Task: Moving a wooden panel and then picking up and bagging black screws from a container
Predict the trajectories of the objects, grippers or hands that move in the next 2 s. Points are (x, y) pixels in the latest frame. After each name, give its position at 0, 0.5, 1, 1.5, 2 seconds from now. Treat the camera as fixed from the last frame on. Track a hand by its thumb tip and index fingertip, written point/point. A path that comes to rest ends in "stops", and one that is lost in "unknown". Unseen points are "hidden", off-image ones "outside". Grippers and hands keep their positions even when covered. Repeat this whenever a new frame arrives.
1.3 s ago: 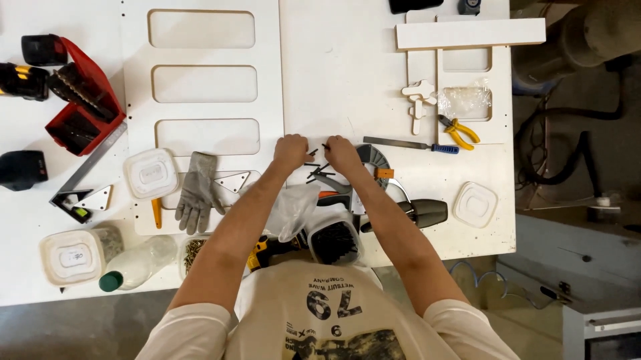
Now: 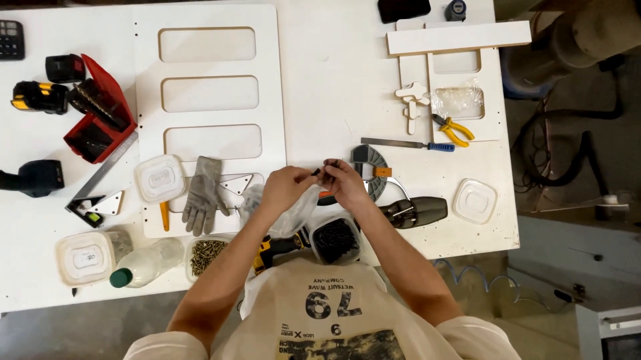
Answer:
clear plastic bag: (287, 212) (281, 202) (291, 168) (321, 137) (321, 137)
handful of black screws: (320, 170) (308, 168) (293, 166) (298, 133) (298, 133)
left hand: (321, 181)/(310, 175) (278, 204)/(280, 200) (282, 140)/(285, 142) (238, 144)/(243, 142) (313, 183)/(318, 171)
right hand: (326, 168)/(323, 163) (278, 211)/(280, 200) (290, 181)/(287, 149) (334, 177)/(323, 167) (330, 175)/(326, 171)

